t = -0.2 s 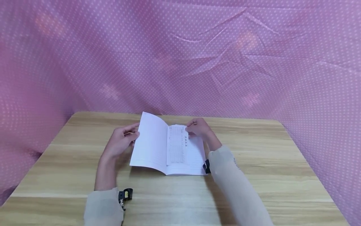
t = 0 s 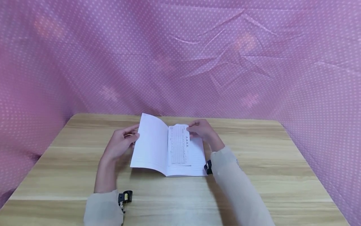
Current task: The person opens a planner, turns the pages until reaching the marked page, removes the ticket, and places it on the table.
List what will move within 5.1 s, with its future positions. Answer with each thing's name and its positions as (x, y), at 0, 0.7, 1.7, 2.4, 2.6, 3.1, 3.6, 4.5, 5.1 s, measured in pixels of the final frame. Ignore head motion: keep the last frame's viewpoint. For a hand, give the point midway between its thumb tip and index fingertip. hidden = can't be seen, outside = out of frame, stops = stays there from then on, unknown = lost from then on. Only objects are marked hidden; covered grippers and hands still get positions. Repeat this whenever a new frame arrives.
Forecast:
white lined notebook: (166, 149) (169, 149) (174, 148) (179, 148) (181, 148) (186, 150) stops
white printed paper ticket: (179, 145) (185, 143) (199, 138) (209, 137) (212, 137) (220, 138) (224, 140) (229, 143) (231, 146)
left hand: (137, 129) (140, 128) (152, 125) (160, 124) (163, 124) (171, 126) (179, 127) (191, 132) (194, 134)
right hand: (185, 128) (190, 124) (203, 119) (213, 118) (216, 118) (223, 120) (228, 121) (233, 126) (234, 128)

